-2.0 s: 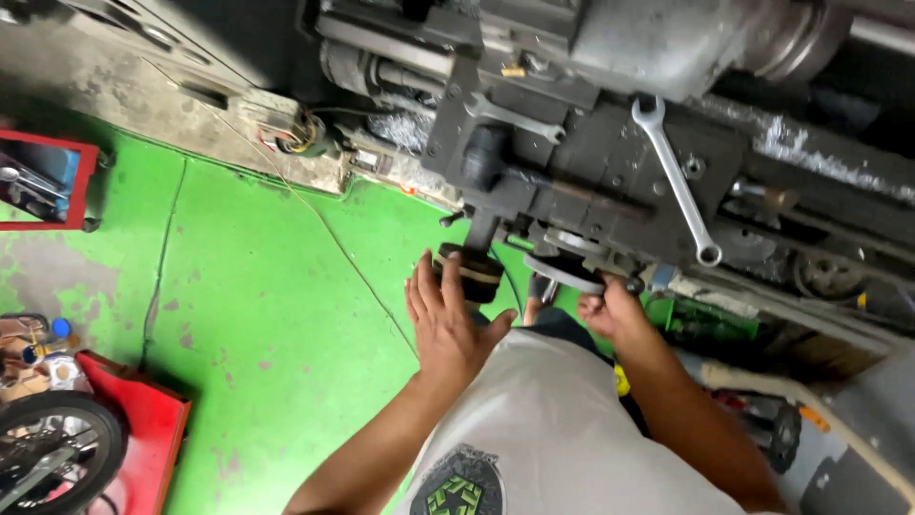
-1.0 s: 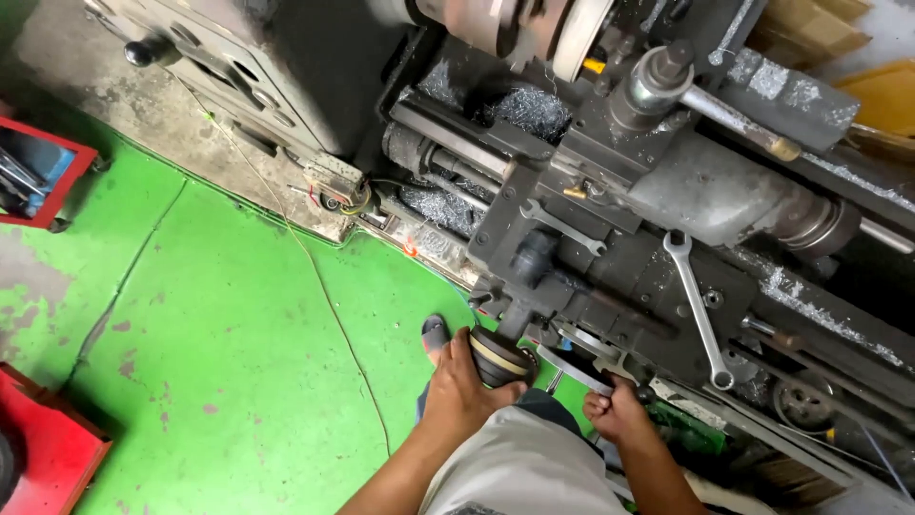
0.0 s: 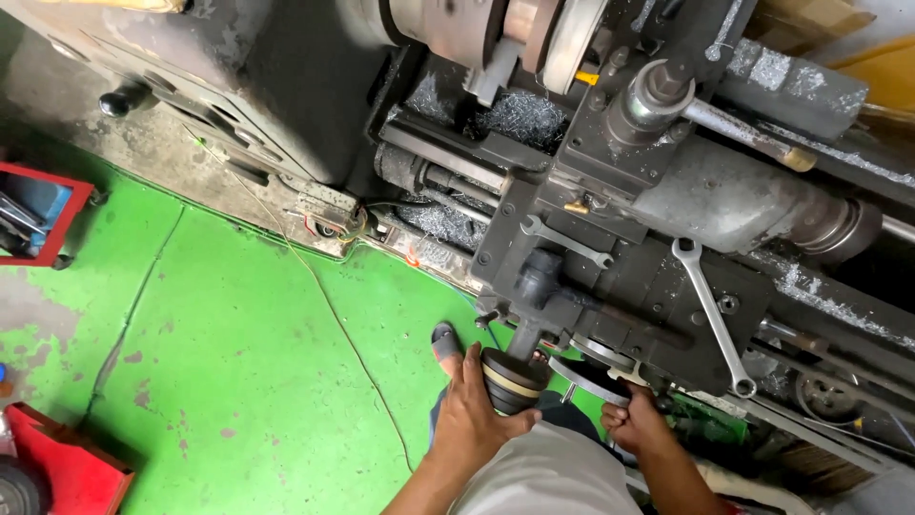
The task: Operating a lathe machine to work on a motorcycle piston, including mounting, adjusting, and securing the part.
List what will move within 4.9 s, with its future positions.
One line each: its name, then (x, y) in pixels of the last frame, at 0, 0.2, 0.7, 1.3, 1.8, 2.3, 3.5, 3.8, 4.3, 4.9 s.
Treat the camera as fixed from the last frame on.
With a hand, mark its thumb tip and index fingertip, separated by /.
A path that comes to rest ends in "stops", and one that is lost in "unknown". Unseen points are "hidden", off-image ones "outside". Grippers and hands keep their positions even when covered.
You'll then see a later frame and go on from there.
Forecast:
black handwheel with tan band: (512, 382) (511, 382) (511, 379) (509, 381) (506, 380) (505, 380) (493, 382) stops
left hand: (539, 415)/(475, 345) (535, 413)/(472, 344) (536, 415)/(472, 343) (492, 382)/(488, 342) (467, 368)/(510, 371) (474, 373)/(509, 364) (629, 409)/(571, 364) (627, 406)/(569, 364) (631, 410)/(568, 364) (581, 375)/(552, 347)
right hand: (621, 389)/(622, 387) (626, 390)/(619, 384) (623, 389)/(618, 384) (618, 385)/(619, 385) (617, 385)/(614, 381) (612, 376)/(615, 391) (609, 380)/(609, 387) (608, 379)/(612, 387) (614, 380)/(611, 394) (628, 402)/(605, 408)

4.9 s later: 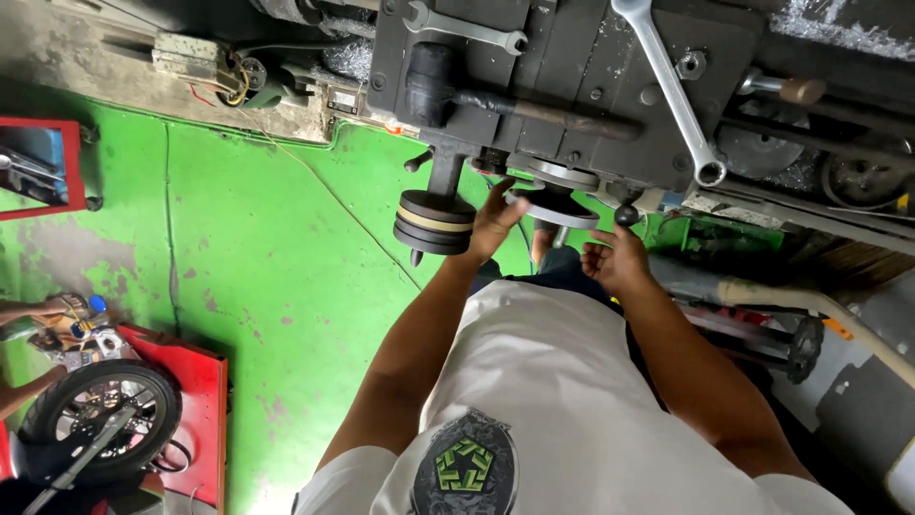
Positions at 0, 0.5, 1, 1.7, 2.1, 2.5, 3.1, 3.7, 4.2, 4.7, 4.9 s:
black handwheel with tan band: (433, 223) (433, 223) (433, 223) (433, 223) (433, 223) (433, 223) (403, 236) (422, 226) (414, 229) stops
silver-rimmed handwheel: (555, 210) (554, 205) (556, 207) (554, 212) (558, 212) (557, 205) (555, 202) (570, 183) (562, 198) stops
left hand: (532, 198)/(511, 177) (550, 212)/(514, 179) (570, 212)/(512, 181) (552, 219)/(576, 213) (577, 217)/(513, 184) (574, 220)/(510, 181) (507, 276)/(457, 219) (365, 229)/(388, 205) (453, 247)/(382, 197) (449, 242)/(381, 192) (439, 246)/(376, 189)
right hand: (616, 224)/(593, 234) (625, 231)/(605, 239) (599, 204)/(580, 215) (599, 198)/(581, 210) (601, 214)/(592, 221) (596, 203)/(579, 218) (597, 196)/(595, 210) (600, 185)/(599, 193) (596, 203)/(596, 207) stops

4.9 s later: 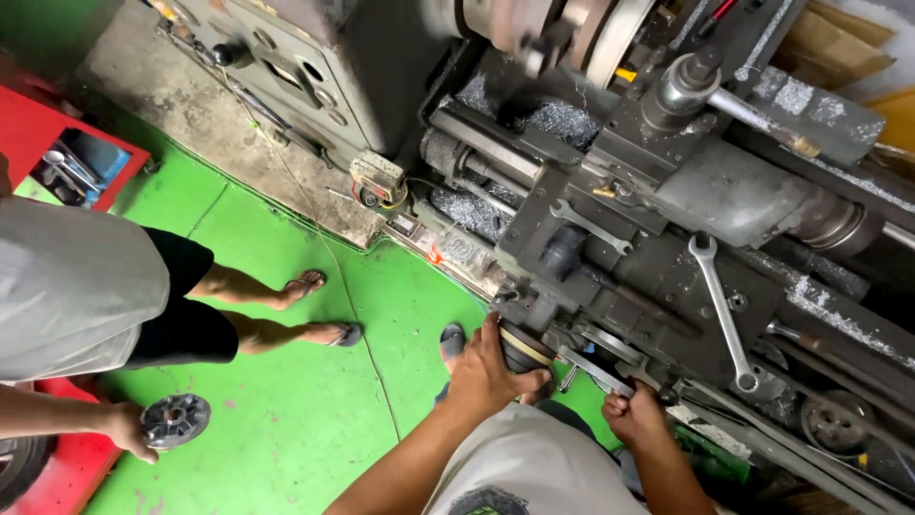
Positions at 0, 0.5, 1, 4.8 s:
right hand: (628, 384)/(626, 390) (628, 388)/(626, 389) (627, 387)/(628, 389) (622, 365)/(627, 386)

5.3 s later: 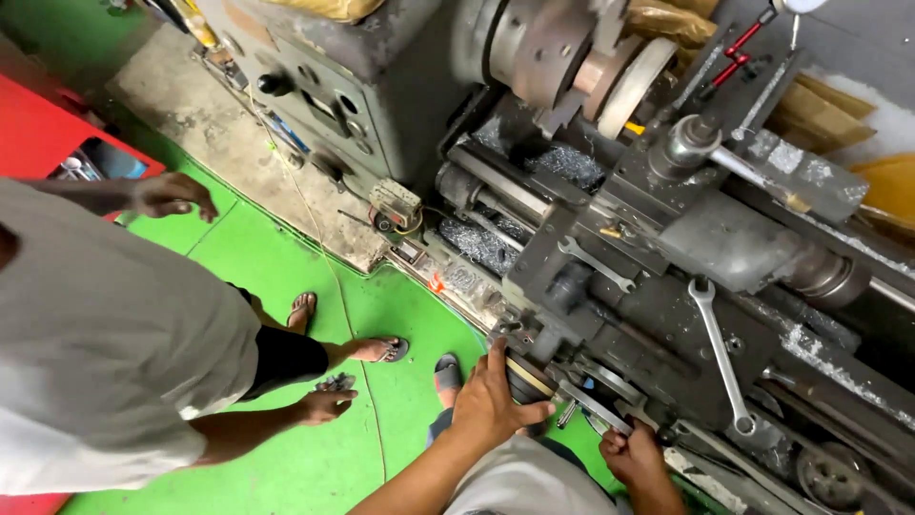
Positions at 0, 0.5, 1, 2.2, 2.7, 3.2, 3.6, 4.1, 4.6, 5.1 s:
left hand: (551, 410)/(501, 341) (492, 361)/(529, 376) (580, 420)/(550, 363) (621, 436)/(578, 384) (621, 436)/(574, 386) (625, 442)/(571, 375) (574, 439)/(545, 375) (490, 362)/(510, 365) (545, 423)/(492, 341) (555, 424)/(497, 332)
right hand: (625, 424)/(628, 426) (619, 414)/(622, 418) (614, 419)/(615, 410) (614, 414)/(612, 423) (613, 413)/(611, 425) (612, 412)/(610, 424) (613, 414)/(612, 425) (614, 401)/(617, 419) (613, 399)/(618, 419) (615, 409)/(620, 424)

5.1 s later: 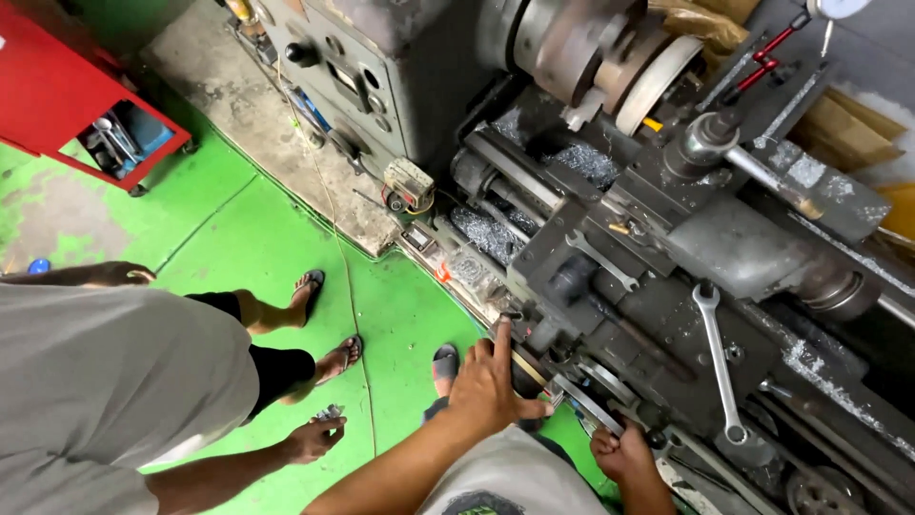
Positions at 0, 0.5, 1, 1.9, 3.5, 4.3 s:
silver-rimmed handwheel: (588, 405) (587, 405) (588, 406) (588, 405) (580, 387) (590, 403)
left hand: (549, 413)/(502, 319) (544, 399)/(500, 319) (541, 395)/(499, 319) (548, 402)/(498, 320) (538, 403)/(495, 322) (543, 394)/(504, 319)
right hand: (612, 411)/(615, 427) (611, 411)/(613, 424) (612, 412)/(613, 428) (612, 414)/(614, 429) (613, 367)/(613, 392) (614, 412)/(618, 425)

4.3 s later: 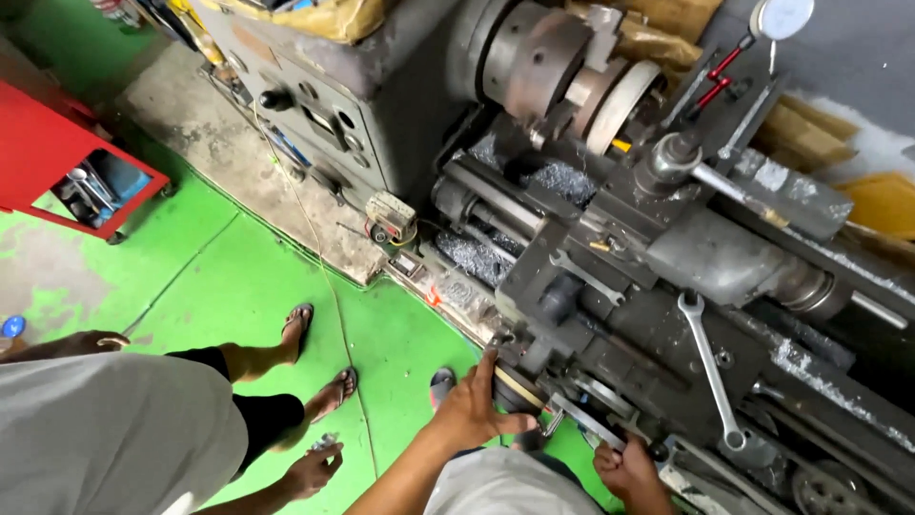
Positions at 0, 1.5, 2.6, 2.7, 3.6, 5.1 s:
left hand: (537, 422)/(493, 348) (480, 375)/(531, 397) (613, 509)/(592, 432) (626, 499)/(598, 434) (621, 456)/(568, 407) (543, 432)/(489, 357)
right hand: (612, 427)/(617, 441) (612, 432)/(616, 434) (610, 429)/(611, 442) (608, 429)/(608, 444) (601, 430)/(599, 439) (606, 429)/(608, 448)

